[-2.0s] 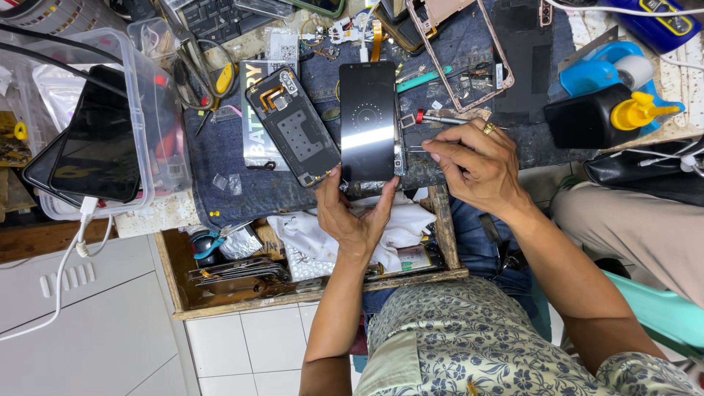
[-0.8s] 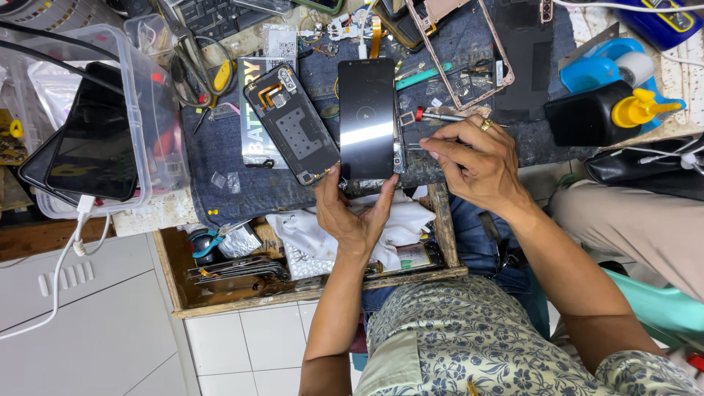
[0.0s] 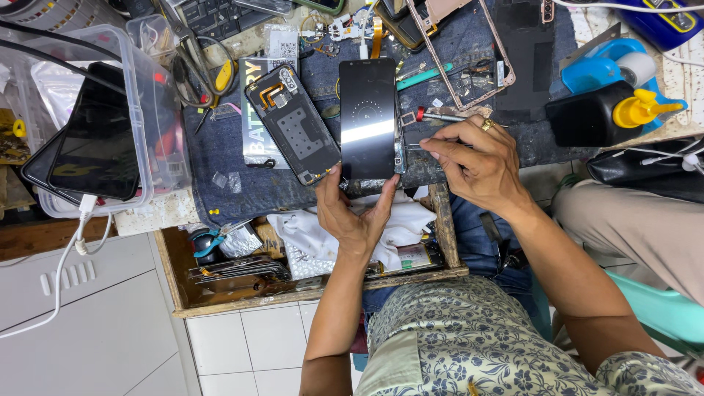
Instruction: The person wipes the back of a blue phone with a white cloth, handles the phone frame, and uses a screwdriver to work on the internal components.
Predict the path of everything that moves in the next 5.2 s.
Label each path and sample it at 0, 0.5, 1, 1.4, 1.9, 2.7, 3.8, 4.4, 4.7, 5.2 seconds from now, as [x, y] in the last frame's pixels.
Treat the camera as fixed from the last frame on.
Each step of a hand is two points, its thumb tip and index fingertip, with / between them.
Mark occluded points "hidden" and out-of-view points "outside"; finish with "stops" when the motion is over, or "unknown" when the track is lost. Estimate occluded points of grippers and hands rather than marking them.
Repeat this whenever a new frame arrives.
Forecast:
blue-grey tweezers: [430, 146] [430, 146] [429, 146] [430, 147] [430, 147] [442, 140] [458, 139] [468, 38] [472, 59] [473, 71]
right hand: [435, 152]/[424, 144] [436, 151]/[424, 143] [434, 151]/[423, 143] [435, 151]/[423, 143] [435, 151]/[424, 143] [442, 144]/[444, 135] [463, 140]/[460, 132] [466, 44]/[472, 39] [478, 32]/[483, 28] [501, 43]/[501, 32]

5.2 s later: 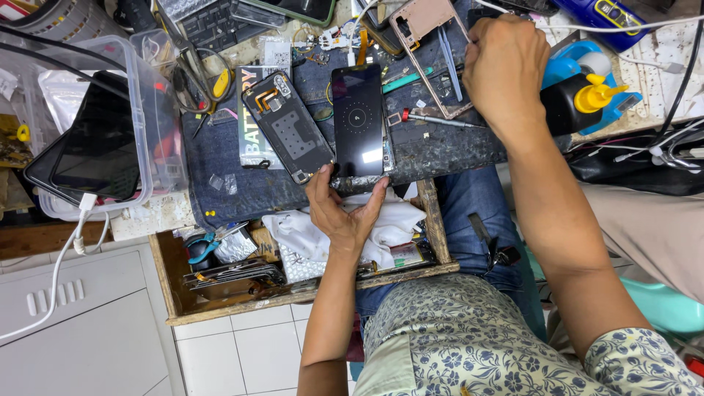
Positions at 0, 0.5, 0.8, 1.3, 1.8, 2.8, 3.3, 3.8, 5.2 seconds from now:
rose-gold phone frame: [437, 53] [435, 71] [417, 101] [340, 156] [296, 161] [297, 159] [336, 164] [345, 176] [361, 165]
black bottle with yellow cap: [572, 103] [572, 103] [572, 103] [572, 103] [572, 103] [592, 113] hidden hidden [668, 86]
left hand: [386, 179]/[326, 165] [386, 180]/[324, 164] [332, 196]/[297, 178] [279, 128]/[327, 85] [216, 154]/[281, 108] [208, 161]/[248, 103] [260, 149]/[305, 100] [295, 142]/[354, 104] [297, 136]/[348, 97]
right hand: [478, 48]/[477, 38] [473, 65]/[468, 54] [445, 96]/[448, 84] [394, 162]/[399, 143] [395, 243]/[384, 216] [582, 126]/[657, 88] unknown

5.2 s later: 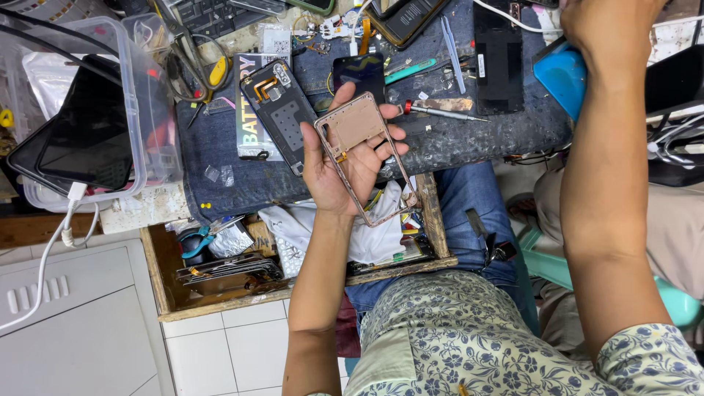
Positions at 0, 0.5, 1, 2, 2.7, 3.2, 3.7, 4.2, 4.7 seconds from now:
rose-gold phone frame: [365, 154] [358, 154] [351, 159] [357, 161] [383, 177] [359, 159] [391, 205] [403, 191] [392, 181]
blue electric rotary screwdriver: hidden hidden [411, 242] [413, 236] [469, 216] [449, 221] [498, 186] [509, 168] [465, 213]
left hand: [299, 125]/[351, 88] [283, 144]/[322, 93] [281, 163]/[321, 106] [287, 165]/[331, 108] [338, 128]/[403, 116] [308, 120]/[366, 90] [392, 165]/[435, 143] [385, 159]/[425, 127] [366, 144]/[412, 126]

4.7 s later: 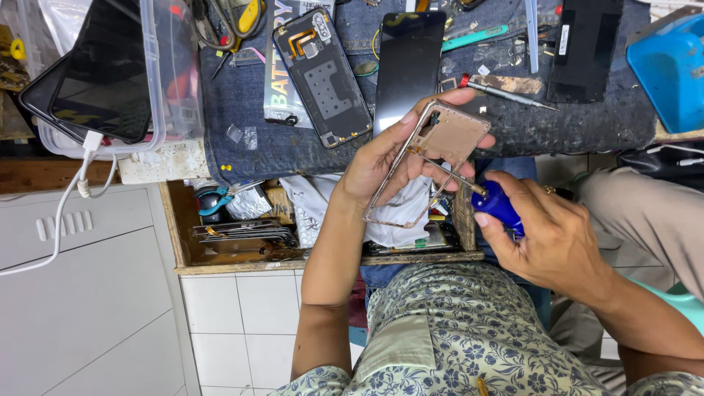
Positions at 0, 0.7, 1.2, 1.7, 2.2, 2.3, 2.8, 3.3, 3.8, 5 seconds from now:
rose-gold phone frame: [429, 162] [425, 160] [424, 159] [423, 158] [422, 158] [423, 158] [422, 156] [420, 153] stops
blue electric rotary screwdriver: [497, 206] [494, 205] [491, 204] [489, 204] [486, 205] [488, 202] [485, 205] [477, 213] stops
left hand: [407, 115]/[462, 100] [404, 114]/[457, 98] [403, 114]/[457, 95] [403, 112]/[455, 93] [401, 112]/[452, 91] [401, 112]/[453, 91] [400, 110]/[451, 88] [394, 107]/[447, 83] [393, 102]/[446, 80] [389, 97]/[442, 75]
right hand: [480, 217]/[492, 176] [477, 215]/[490, 175] [475, 217]/[488, 177] [473, 215]/[485, 176] [472, 216]/[483, 177] [473, 214]/[485, 175] [470, 217]/[480, 179] [464, 226]/[472, 183] stops

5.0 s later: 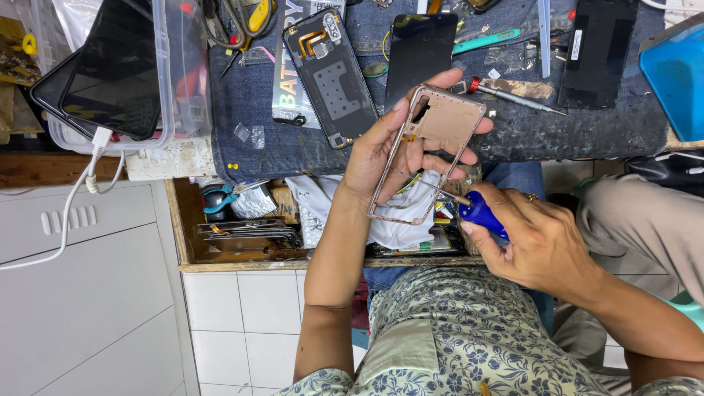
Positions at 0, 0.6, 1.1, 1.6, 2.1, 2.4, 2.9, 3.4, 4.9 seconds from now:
rose-gold phone frame: [428, 152] [429, 156] [405, 141] [411, 147] [444, 213] [438, 213] [444, 218] [445, 220] [446, 225]
blue electric rotary screwdriver: [483, 215] [482, 212] [498, 220] [520, 211] [433, 237] stops
small thin dark-handled screwdriver: hidden hidden hidden hidden hidden hidden [519, 207] [538, 210] [530, 213]
left hand: [401, 99]/[454, 78] [399, 102]/[452, 78] [359, 88]/[411, 55] [369, 90]/[448, 84] [439, 174]/[476, 209] [436, 172]/[477, 205] [448, 181]/[482, 214] [449, 183]/[483, 213] [453, 195]/[480, 226]
right hand: [468, 228]/[477, 187] [470, 225]/[478, 183] [479, 231]/[483, 189] [505, 214]/[502, 179] [471, 235]/[460, 213] [513, 207]/[503, 182] [523, 215]/[516, 195] [527, 211]/[518, 192] [536, 229]/[533, 205]

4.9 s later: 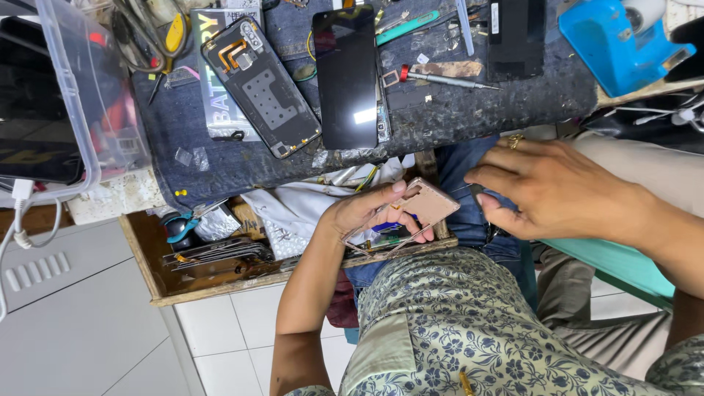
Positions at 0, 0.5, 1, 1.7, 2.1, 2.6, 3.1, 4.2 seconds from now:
small thin dark-handled screwdriver: [475, 188] [475, 192] [470, 196] [472, 191] [469, 190] [468, 187] [581, 133] [465, 188]
left hand: [403, 185]/[438, 209] [403, 187]/[440, 211] [407, 187]/[441, 212] [404, 180]/[442, 206] [404, 184]/[443, 211] [398, 186]/[443, 208] [389, 192]/[427, 216] [386, 188]/[424, 211]
right hand: [484, 203]/[477, 179] [487, 204]/[494, 184] [481, 215]/[454, 186] [512, 205]/[473, 180] [517, 203]/[480, 179] [519, 202]/[485, 177] [544, 188]/[528, 161] [462, 198]/[465, 184]

